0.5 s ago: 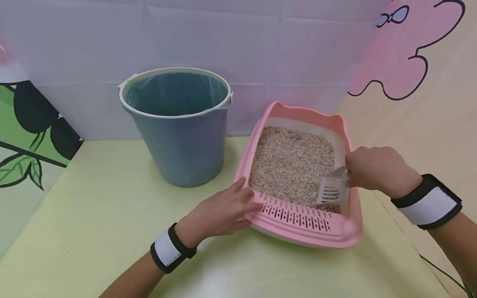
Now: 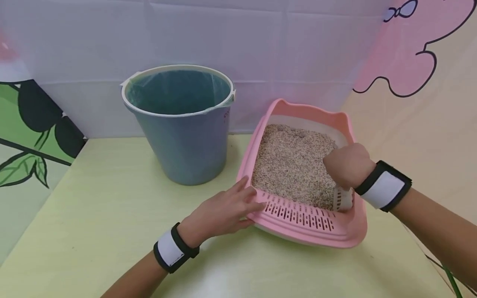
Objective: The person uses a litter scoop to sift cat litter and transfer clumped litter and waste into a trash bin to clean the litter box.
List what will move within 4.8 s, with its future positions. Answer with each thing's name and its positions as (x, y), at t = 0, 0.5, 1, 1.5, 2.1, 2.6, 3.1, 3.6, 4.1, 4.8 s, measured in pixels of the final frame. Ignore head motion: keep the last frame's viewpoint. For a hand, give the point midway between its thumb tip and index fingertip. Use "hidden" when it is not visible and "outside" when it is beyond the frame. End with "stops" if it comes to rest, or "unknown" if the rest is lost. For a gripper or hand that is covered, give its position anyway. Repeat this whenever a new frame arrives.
white slotted litter scoop: (342, 197) (338, 193) (334, 193) (316, 188) (295, 185) (279, 182) (277, 181) (285, 172) (304, 150) (306, 110)
right hand: (337, 180) (344, 192) (338, 197) (320, 192) (297, 188) (283, 189) (282, 190) (291, 177) (313, 166) (306, 132)

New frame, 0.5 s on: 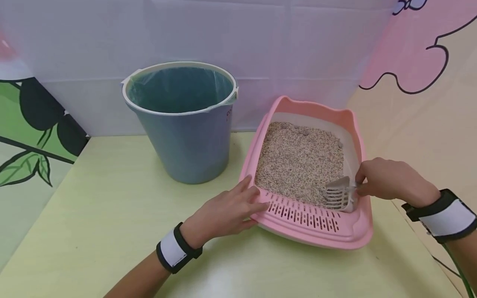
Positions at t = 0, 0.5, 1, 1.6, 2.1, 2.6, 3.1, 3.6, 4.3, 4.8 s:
white slotted litter scoop: (343, 193) (339, 193) (320, 188) (299, 185) (283, 182) (281, 181) (288, 171) (308, 149) (311, 108) (310, 110)
right hand: (349, 192) (343, 197) (325, 192) (301, 188) (286, 189) (286, 189) (295, 177) (318, 165) (310, 130) (312, 133)

